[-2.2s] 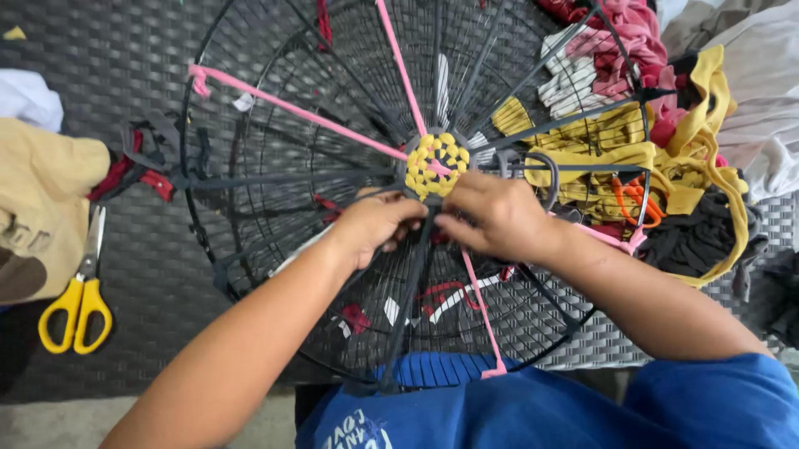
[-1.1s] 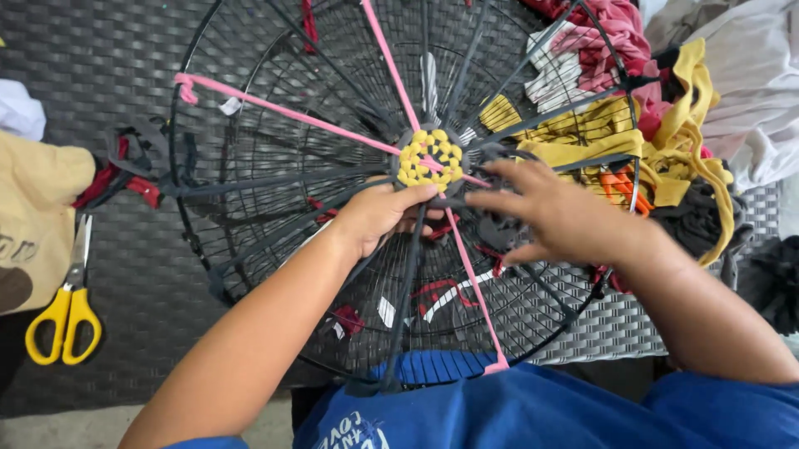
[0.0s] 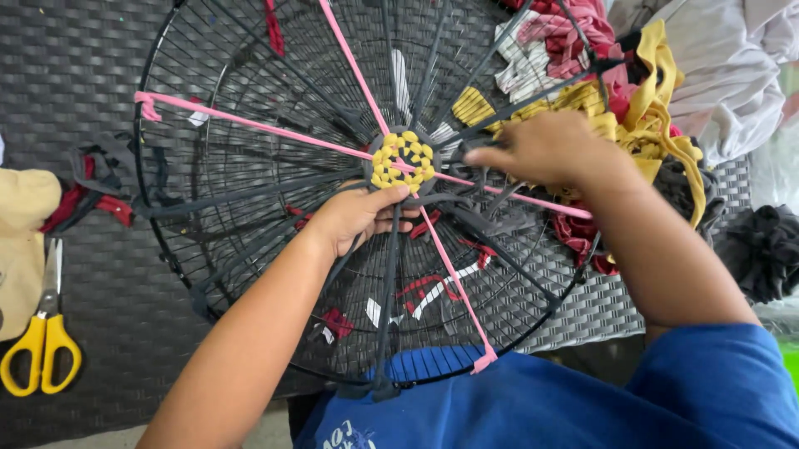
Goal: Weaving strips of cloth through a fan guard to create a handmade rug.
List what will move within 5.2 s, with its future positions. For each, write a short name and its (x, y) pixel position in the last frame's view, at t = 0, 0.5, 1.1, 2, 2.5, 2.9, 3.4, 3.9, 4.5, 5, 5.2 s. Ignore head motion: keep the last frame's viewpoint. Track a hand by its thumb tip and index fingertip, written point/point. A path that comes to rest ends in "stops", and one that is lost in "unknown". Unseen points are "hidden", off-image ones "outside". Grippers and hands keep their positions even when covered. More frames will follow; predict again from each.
dark gray cloth strip: (489, 187) (496, 176) (454, 202) (443, 209) (438, 223) (443, 211) (500, 107) (467, 147) (516, 79) (460, 167) (454, 178)
left hand: (406, 190)/(404, 189) (406, 192)/(404, 190) (406, 192)/(404, 187) (402, 201)/(405, 187) (410, 207)/(407, 185) (408, 207)/(406, 184) (403, 206)/(410, 195) (404, 202)/(417, 192) (403, 198)/(424, 199) (405, 199)/(420, 183) (405, 200)/(419, 184)
right hand: (462, 158)/(509, 149) (527, 172)/(504, 149) (480, 207)/(464, 193) (457, 217)/(447, 196) (444, 237)/(443, 221) (481, 217)/(446, 196) (529, 84)/(524, 72) (479, 174)/(457, 157) (533, 72)/(527, 65) (473, 167)/(466, 157) (471, 188)/(457, 172)

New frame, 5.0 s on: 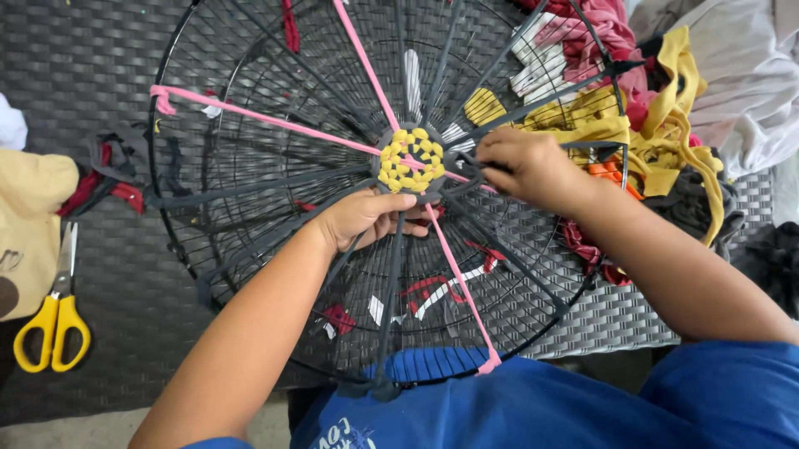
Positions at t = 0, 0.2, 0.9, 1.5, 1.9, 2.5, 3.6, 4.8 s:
dark gray cloth strip: (469, 170) (463, 180) (463, 165) (475, 194) (464, 174) (457, 68) (375, 73) (507, 54)
left hand: (413, 199)/(428, 184) (412, 201)/(428, 184) (413, 206)/(428, 192) (414, 209)/(427, 194) (415, 207)/(428, 194) (404, 224)/(388, 241) outside/(353, 6) (493, 72)/outside
right hand: (482, 170)/(476, 159) (479, 191)/(466, 175) (475, 164)/(477, 139) (475, 159)/(451, 170) (488, 164)/(482, 155) (429, 25)/(438, 10) (438, 111)/(431, 106) (504, 45)/outside

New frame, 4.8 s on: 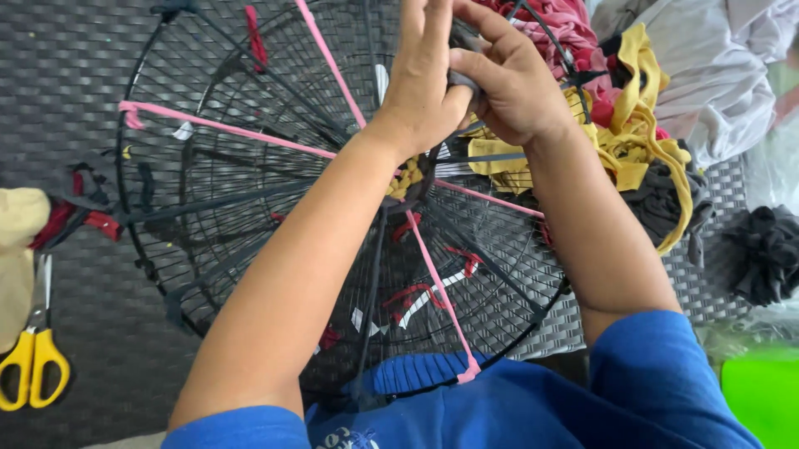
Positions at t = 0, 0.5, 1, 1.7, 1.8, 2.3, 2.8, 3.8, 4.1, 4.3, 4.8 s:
dark gray cloth strip: (462, 62) (423, 51) (438, 108) (432, 89) (424, 93) (406, 75) (383, 67) (370, 84) (361, 82) (346, 77) (353, 103)
left hand: (453, 80)/outside (407, 51)/(419, 50) (428, 28)/(447, 40) (427, 100)/(442, 60) (426, 98)/(438, 72) (390, 62)/(394, 48) (378, 78)/(379, 56) (375, 94)/(379, 66) (359, 97)/(361, 67) (331, 88)/(339, 55) (326, 85)/(324, 89)
right hand: (455, 55)/(443, 10) (452, 57)/(453, 37) (459, 113)/(445, 101) (442, 91)/(451, 56) (439, 87)/(455, 80) (444, 116)/(433, 118) (391, 92)/(385, 33) (388, 94)/(382, 31) (390, 86)/(370, 37) (421, 90)/(409, 92) (410, 120)/(404, 125)

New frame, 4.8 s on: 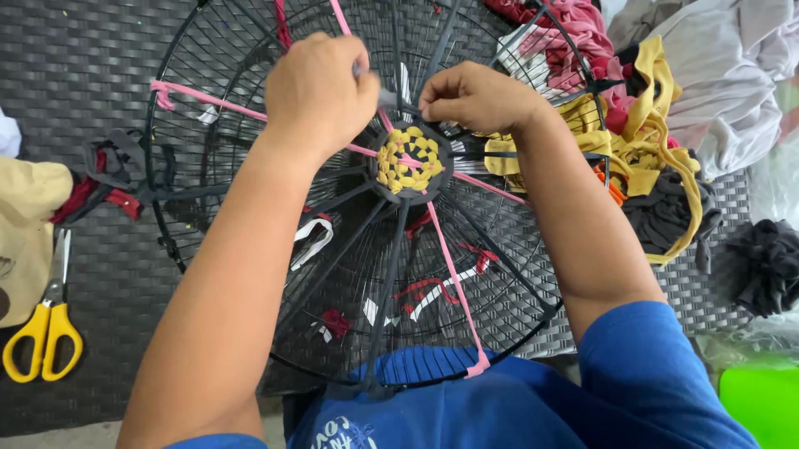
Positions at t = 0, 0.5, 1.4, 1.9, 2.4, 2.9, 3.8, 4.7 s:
dark gray cloth strip: (381, 95) (286, 72) (377, 140) (372, 138) (343, 43) (371, 43) (326, 130) (341, 146)
left hand: (359, 76)/(356, 80) (259, 59)/(277, 21) (363, 124)/(373, 117) (370, 128)/(350, 113) (314, 2)/outside (309, 75)/(330, 61) (308, 119)/(325, 110) (338, 135)/(343, 142)
right hand: (434, 115)/(428, 120) (437, 116)/(428, 118) (424, 118)/(418, 113) (432, 116)/(424, 83) (344, 80)/(329, 14) (374, 40)/(385, 17) (395, 104)/(388, 101) (387, 115)/(377, 104)

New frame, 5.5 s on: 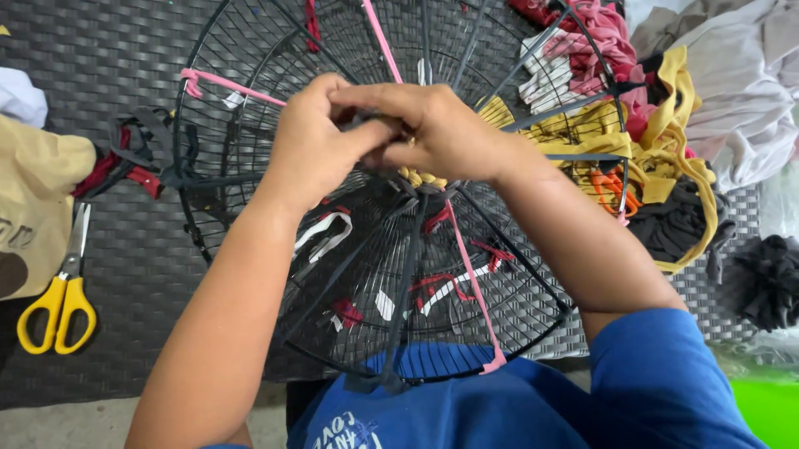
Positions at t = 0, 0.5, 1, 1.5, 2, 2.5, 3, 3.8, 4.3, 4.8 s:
dark gray cloth strip: (372, 125) (391, 135) (362, 143) (358, 163) (352, 180) (415, 147) (508, 149) (399, 173) (393, 186) (464, 172)
left hand: (383, 129)/(362, 116) (340, 174)/(354, 121) (353, 196)/(348, 120) (361, 183)/(359, 174) (349, 161)/(357, 138) (369, 131)/(374, 124) (362, 125)/(370, 147) (375, 142)/(380, 145) (346, 187)/(337, 190) (398, 152)/(372, 119)
right hand: (387, 157)/(343, 99) (407, 128)/(377, 103) (356, 179)/(371, 180) (369, 175)/(351, 164) (348, 210)/(356, 162) (434, 148)/(424, 136) (520, 134)/(527, 144) (400, 178)/(405, 174) (402, 181)/(397, 172) (480, 188)/(467, 167)

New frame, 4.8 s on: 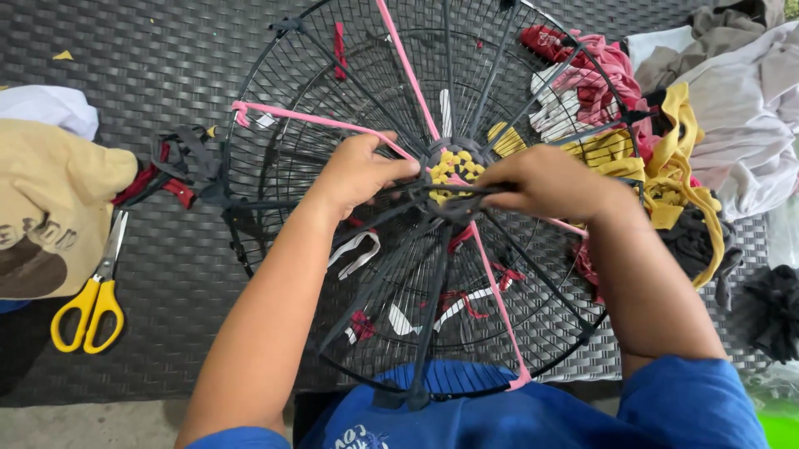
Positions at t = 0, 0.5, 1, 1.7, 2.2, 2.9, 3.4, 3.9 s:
dark gray cloth strip: (477, 190) (431, 189) (510, 194) (513, 195) (506, 189) (512, 199) (402, 217) (404, 211)
left hand: (414, 169)/(390, 139) (419, 176)/(418, 174) (404, 176)/(401, 184) (408, 179)/(407, 180) (416, 179)/(412, 189) (421, 199)/(426, 191) (415, 190)/(417, 186) (414, 193)/(422, 175)
right hand: (492, 205)/(480, 185) (458, 201)/(442, 178) (415, 206)/(421, 190) (441, 196)/(432, 193) (433, 217)/(423, 211) (500, 209)/(491, 191) (416, 243)/(403, 242) (399, 234)/(402, 238)

